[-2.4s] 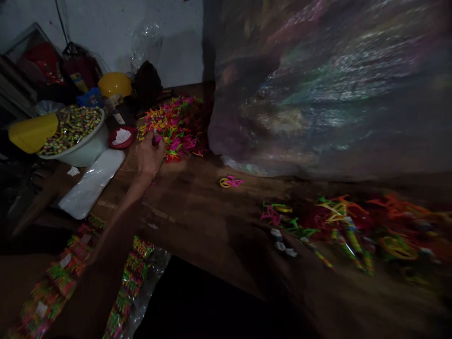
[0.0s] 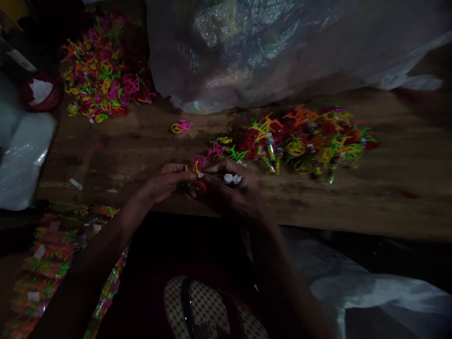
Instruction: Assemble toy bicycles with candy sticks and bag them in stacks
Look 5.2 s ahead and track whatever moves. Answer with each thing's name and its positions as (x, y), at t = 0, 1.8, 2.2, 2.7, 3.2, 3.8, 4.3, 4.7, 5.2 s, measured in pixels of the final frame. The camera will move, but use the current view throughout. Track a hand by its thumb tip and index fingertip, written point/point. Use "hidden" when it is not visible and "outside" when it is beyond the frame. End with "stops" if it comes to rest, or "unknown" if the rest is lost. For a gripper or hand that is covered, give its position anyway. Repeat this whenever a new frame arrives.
bunch of candy sticks: (232, 179) (234, 177) (221, 170) (216, 149) (214, 143) (196, 143) (216, 134) (208, 145) (210, 146)
yellow toy bicycle with pink wheel: hidden (81, 90) (111, 120) (166, 146) (179, 150) (176, 140) (177, 140) (175, 150) (178, 153)
left hand: (201, 179)/(199, 180) (86, 95)/(90, 95) (109, 108)/(112, 107) (164, 140)/(167, 145) (178, 143)/(181, 144) (174, 140)/(181, 136) (177, 127)/(177, 134) (174, 136)/(174, 145) (178, 146)/(181, 147)
right hand: (202, 177)/(205, 179) (210, 167)/(206, 159) (197, 161)/(194, 162) (191, 144)/(193, 138) (188, 142)/(187, 143) (191, 138)/(184, 127) (200, 133)/(196, 140) (181, 141)/(184, 143) (189, 148)/(186, 135)

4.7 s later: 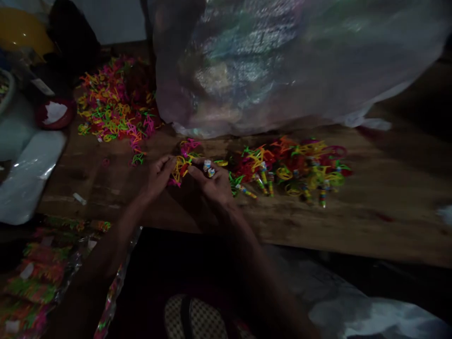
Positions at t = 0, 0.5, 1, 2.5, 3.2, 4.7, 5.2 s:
bunch of candy sticks: (209, 169) (211, 169) (210, 168) (264, 157) (243, 156) (199, 187) (204, 188)
green toy bicycle with yellow wheels: hidden hidden hidden (219, 143) (196, 155) (179, 157) (182, 160)
yellow toy bicycle with pink wheel: (179, 170) (182, 174) (185, 172) (181, 165) (173, 187) hidden hidden
yellow toy bicycle with red wheels: hidden hidden hidden (231, 152) (216, 163) hidden hidden
left hand: (179, 158)/(178, 166) (183, 168)/(185, 169) (190, 178)/(188, 169) (185, 167)/(182, 161) (172, 171)/(182, 181) (172, 153)/(170, 157) (176, 162)/(178, 162)
right hand: (186, 164)/(187, 165) (193, 171)/(190, 158) (193, 169)/(187, 165) (235, 148)/(227, 143) (223, 155)/(210, 156) (191, 181)/(185, 166) (195, 179)/(192, 172)

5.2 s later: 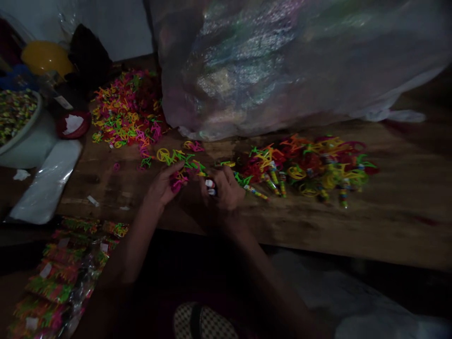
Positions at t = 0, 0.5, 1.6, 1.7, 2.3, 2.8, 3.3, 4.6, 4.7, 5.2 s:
bunch of candy sticks: (210, 187) (210, 188) (234, 177) (234, 178) (225, 174) (226, 197) (227, 203) (236, 217) (238, 216) (258, 201)
green toy bicycle with yellow wheels: (188, 161) (191, 164) (203, 166) (201, 170) (188, 184) (194, 186) (198, 190) (206, 204) (208, 204) (231, 184)
yellow toy bicycle with red wheels: hidden hidden (212, 179) (213, 180) (200, 175) (196, 172) (196, 172) (196, 172) (196, 172) hidden
wrapped candy stick: hidden hidden hidden hidden hidden (205, 182) (213, 186) (217, 198) (220, 196) (243, 180)
left hand: (182, 163)/(184, 163) (186, 166)/(189, 166) (157, 144)/(147, 131) (160, 149)/(154, 131) (196, 176)/(191, 178) (193, 177)/(192, 179) (196, 181)/(199, 182) (205, 194)/(207, 195) (207, 195)/(209, 195) (219, 177)/(220, 181)
right hand: (201, 179)/(198, 172) (206, 182)/(197, 167) (213, 169)/(215, 177) (213, 170)/(214, 178) (208, 174)/(207, 174) (203, 188)/(200, 183) (209, 193)/(205, 187) (219, 207)/(213, 204) (220, 206)/(218, 208) (249, 190)/(240, 179)

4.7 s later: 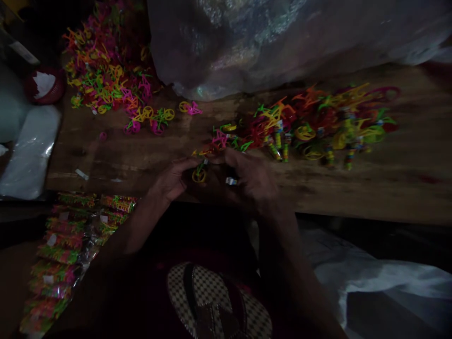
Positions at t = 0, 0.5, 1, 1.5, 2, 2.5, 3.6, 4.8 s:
bunch of candy sticks: (232, 181) (255, 163) (222, 166) (193, 168) (207, 143) (212, 155) (216, 155) (229, 174)
green toy bicycle with yellow wheels: (200, 171) (226, 147) hidden hidden hidden hidden hidden hidden
yellow toy bicycle with pink wheel: (141, 118) (141, 118) (141, 118) (123, 122) (173, 142) (180, 147) (199, 160) (213, 180)
wrapped candy stick: (213, 161) (240, 141) hidden hidden hidden hidden hidden hidden
left hand: (200, 162)/(202, 162) (213, 139)/(215, 145) (133, 136)/(129, 122) (125, 130)/(127, 129) (163, 149)/(162, 150) (187, 150)/(180, 149) (200, 155)/(198, 157) (215, 173)/(210, 174)
right hand: (213, 172)/(210, 173) (246, 152)/(237, 141) unknown

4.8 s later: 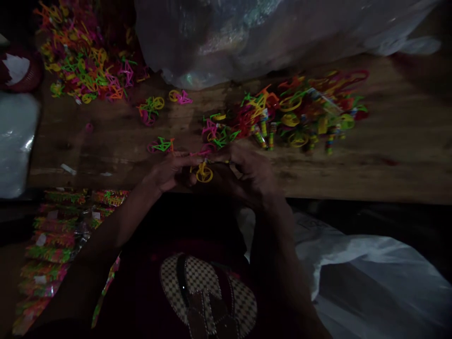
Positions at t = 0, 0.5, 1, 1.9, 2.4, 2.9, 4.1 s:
bunch of candy sticks: (219, 162) (232, 145) (294, 110) hidden hidden hidden hidden
pink toy bicycle with yellow wheel: (180, 97) (180, 97) (180, 97) (180, 97) (180, 97) (170, 99) (159, 139)
yellow toy bicycle with pink wheel: (204, 169) (220, 147) (270, 111) hidden hidden hidden hidden
green toy bicycle with pink wheels: (162, 146) (162, 146) (162, 146) (161, 145) (148, 136) (134, 133) (120, 120)
left hand: (206, 162)/(201, 163) (225, 143)/(217, 134) (230, 88)/(228, 89) (155, 154)/(160, 133) (152, 142)/(149, 138) (146, 135)/(145, 136) (129, 119)/(131, 120)
right hand: (210, 166)/(204, 169) (227, 148)/(220, 143) (291, 117)/(289, 103) (180, 150)/(180, 151) (177, 123)/(177, 122) (172, 112)/(169, 104) (167, 146)/(164, 141)

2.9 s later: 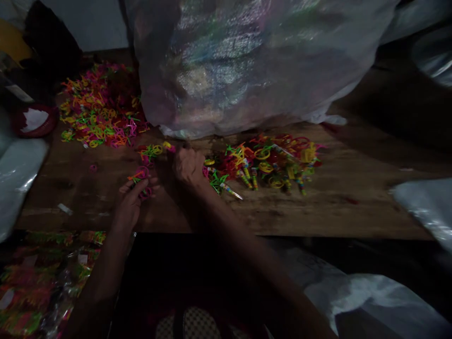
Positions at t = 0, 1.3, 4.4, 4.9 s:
pink toy bicycle with yellow wheel: (170, 148) (187, 165) stops
green toy bicycle with pink wheels: (142, 180) (131, 170) hidden hidden
left hand: (152, 181)/(149, 179) (137, 167)/(138, 167) unknown
right hand: (172, 159)/(169, 151) (169, 188)/(165, 183) unknown

